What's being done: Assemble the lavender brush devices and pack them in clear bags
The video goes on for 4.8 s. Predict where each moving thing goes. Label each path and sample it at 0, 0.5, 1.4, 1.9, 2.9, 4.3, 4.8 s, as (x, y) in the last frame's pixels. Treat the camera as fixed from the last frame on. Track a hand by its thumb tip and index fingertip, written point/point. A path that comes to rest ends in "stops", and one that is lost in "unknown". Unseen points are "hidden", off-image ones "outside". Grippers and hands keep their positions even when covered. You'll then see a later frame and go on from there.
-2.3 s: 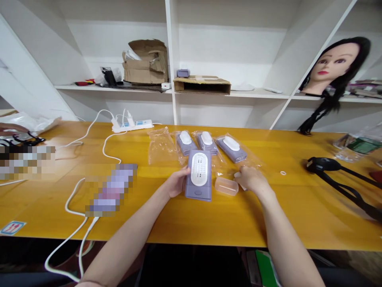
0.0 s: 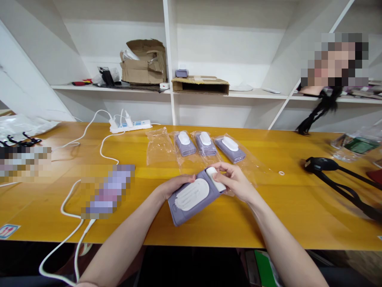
lavender brush device: (193, 198) (194, 197) (194, 199) (188, 182) (192, 194) (193, 194) (204, 180)
white roller: (215, 179) (216, 180) (212, 180) (200, 157) (209, 172) (208, 171) (204, 154)
clear plastic cap: (225, 188) (225, 188) (225, 188) (225, 188) (211, 170) (210, 171) (204, 153)
left hand: (197, 179)/(195, 184) (198, 180)/(194, 188) (199, 181)/(196, 188) (187, 161)/(191, 171) (197, 174)/(199, 183) (199, 174)/(200, 184) (196, 166)/(205, 171)
right hand: (211, 174)/(210, 170) (213, 179)/(208, 171) (215, 174)/(206, 167) (219, 168)/(216, 165) (214, 170)/(210, 157) (209, 169)/(204, 164) (211, 166)/(207, 166)

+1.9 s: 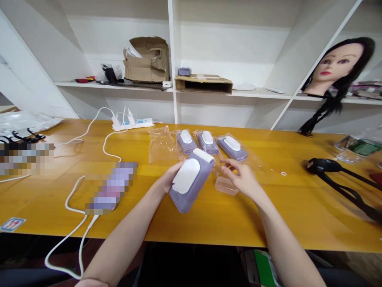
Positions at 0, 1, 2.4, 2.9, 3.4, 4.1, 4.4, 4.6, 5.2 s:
lavender brush device: (190, 180) (194, 192) (195, 193) (206, 179) (197, 182) (191, 184) (187, 180) (187, 174) (186, 170)
white roller: (203, 155) (213, 171) (211, 170) (208, 153) (206, 155) (214, 177) (209, 179) (209, 178) (204, 176)
clear plastic cap: (226, 186) (214, 169) (212, 170) (207, 152) (205, 154) (214, 178) (208, 181) (207, 179) (202, 177)
clear plastic bag: (162, 144) (162, 144) (162, 144) (162, 144) (162, 144) (162, 144) (157, 145) (156, 145) (149, 150)
left hand: (190, 160)/(193, 169) (200, 172)/(201, 182) (201, 173)/(202, 183) (198, 164)/(208, 170) (192, 168)/(193, 173) (160, 165)/(161, 149) (163, 158)/(165, 158) (165, 158)/(166, 159) (165, 165)/(171, 162)
right hand: (222, 168)/(219, 164) (217, 169)/(212, 157) (211, 168)/(207, 163) (214, 166)/(209, 165) (216, 166)/(212, 157) (213, 176)/(209, 172) (208, 178)/(205, 173) (206, 174)/(204, 171) (199, 176)/(205, 172)

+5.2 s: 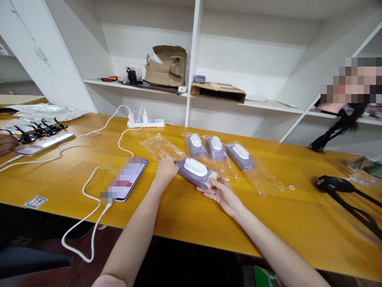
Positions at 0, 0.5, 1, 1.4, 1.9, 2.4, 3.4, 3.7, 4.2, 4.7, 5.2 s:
lavender brush device: (195, 172) (195, 173) (195, 177) (194, 173) (183, 164) (191, 165) (186, 152) (176, 149) stops
white roller: (212, 179) (206, 181) (203, 184) (196, 184) (199, 181) (201, 178) (193, 164) (181, 160) (175, 161) stops
clear plastic cap: (213, 180) (207, 182) (204, 185) (198, 185) (200, 182) (202, 179) (194, 165) (182, 161) (175, 163) stops
clear plastic bag: (162, 149) (165, 148) (168, 148) (175, 145) (175, 149) (184, 154) (187, 159) (178, 159) (175, 158) (173, 156) (173, 159)
left hand: (174, 165)/(179, 162) (184, 157)/(186, 157) (189, 162)/(192, 161) (193, 165)/(197, 160) (196, 167)/(201, 163) (174, 150)/(181, 149) (190, 162)/(193, 162) (179, 156)/(179, 154) (174, 155)/(171, 153) (171, 154)/(166, 153) (198, 166)/(203, 167)
right hand: (208, 179)/(213, 176) (202, 187)/(210, 180) (199, 190)/(208, 181) (197, 184)/(196, 180) (196, 184)/(204, 169) (201, 179)/(203, 166) (196, 168)/(199, 168) (198, 172)/(194, 172) (204, 173)/(200, 177) (201, 172)/(195, 157) (195, 164)/(196, 151)

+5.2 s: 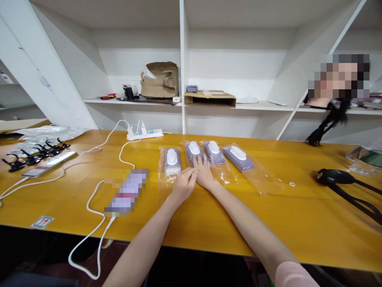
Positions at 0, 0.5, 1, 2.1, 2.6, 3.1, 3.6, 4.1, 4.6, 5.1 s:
lavender brush device: (172, 160) (172, 160) (172, 160) (172, 160) (172, 160) (172, 160) (171, 155) (170, 152) stops
white roller: (172, 170) (172, 170) (172, 170) (172, 170) (172, 170) (172, 170) (171, 162) stops
clear plastic cap: (172, 171) (172, 171) (172, 171) (172, 171) (172, 171) (172, 171) (171, 163) stops
clear plastic bag: (171, 166) (171, 166) (171, 166) (171, 166) (171, 166) (171, 166) (170, 159) (169, 155) stops
lavender brush device: (195, 151) (202, 171) (208, 168) (201, 172) (196, 180) (212, 168) (211, 169) (207, 177) (238, 187) (230, 169)
clear plastic bag: (195, 154) (206, 176) (216, 174) (196, 163) (172, 160) (201, 156) (201, 159) (190, 158) (194, 174) (192, 153)
clear plastic cap: hidden hidden hidden hidden (180, 166) (200, 155) (201, 157) (193, 162) (214, 194) (206, 166)
left hand: (196, 172)/(201, 172) (192, 167)/(189, 164) (190, 165)/(195, 169) (183, 161)/(189, 158) (174, 159)/(177, 154) (196, 171)/(194, 170) (188, 171)/(181, 166) (186, 161)/(188, 163) (185, 166)/(186, 168) (191, 168)/(188, 159)
right hand: (194, 169)/(194, 157) (205, 186)/(204, 179) (214, 182)/(216, 168) (203, 192)/(210, 163) (209, 195)/(207, 181) (221, 180)/(221, 172) (220, 179)/(221, 174) (218, 190)/(215, 174) (254, 178)/(242, 165) (244, 166)/(238, 162)

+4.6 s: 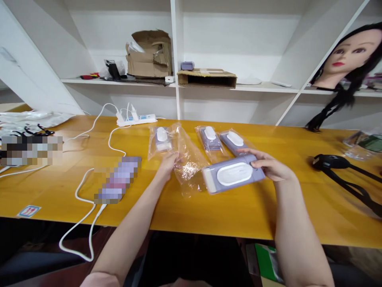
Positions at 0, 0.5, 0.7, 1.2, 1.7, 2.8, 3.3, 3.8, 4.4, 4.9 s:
lavender brush device: (234, 174) (225, 156) (216, 158) (201, 166) (190, 173) (188, 170) (189, 169) (189, 167) (206, 167) (203, 167)
clear plastic bag: (187, 161) (182, 138) stops
clear plastic cap: (209, 180) (202, 153) (195, 154) (178, 160) (171, 157) (179, 145) (180, 144) (179, 144) (185, 177) (182, 174)
left hand: (179, 153)/(180, 154) (185, 155)/(182, 146) (184, 154)/(185, 147) (182, 151)/(184, 148) (151, 148)/(174, 140) (170, 149)/(192, 151) (171, 149)/(194, 150) (171, 147)/(192, 145) (185, 155)/(190, 160) (182, 155)/(187, 163)
right hand: (251, 164)/(239, 151) (242, 152)/(235, 148) (232, 157)/(227, 152) (219, 171)/(215, 164) (204, 193)/(202, 185) (195, 196)/(198, 193) (194, 196)/(198, 192) (196, 193)/(198, 186) (222, 154)/(221, 159) (218, 156)/(218, 163)

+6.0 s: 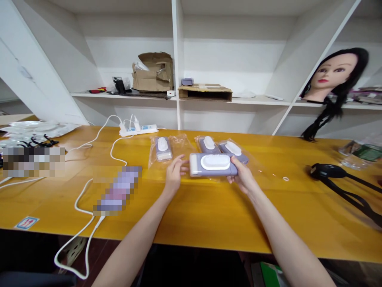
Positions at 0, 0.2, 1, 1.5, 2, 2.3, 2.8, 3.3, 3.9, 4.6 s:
lavender brush device: (214, 165) (204, 172) (211, 180) (220, 174) (214, 179) (203, 180) (203, 184) (223, 163) (206, 168) (197, 175)
clear plastic cap: (193, 165) (185, 172) (186, 176) (184, 185) (179, 189) (181, 192) stops
left hand: (182, 160)/(187, 157) (182, 160)/(187, 162) (183, 164)/(187, 170) (192, 182)/(189, 183) (185, 173)/(188, 175) (184, 162)/(189, 162) (183, 162)/(189, 161) (197, 181)/(198, 178) (199, 172)/(202, 167) (187, 163)/(194, 165)
right hand: (230, 155)/(227, 165) (221, 161)/(219, 171) (226, 173)/(225, 181) (235, 168)/(231, 175) (230, 171)/(223, 180) (220, 178)/(214, 185) (218, 198)/(211, 188) (226, 185)/(223, 178) (205, 191)/(204, 187) (202, 197)/(207, 195)

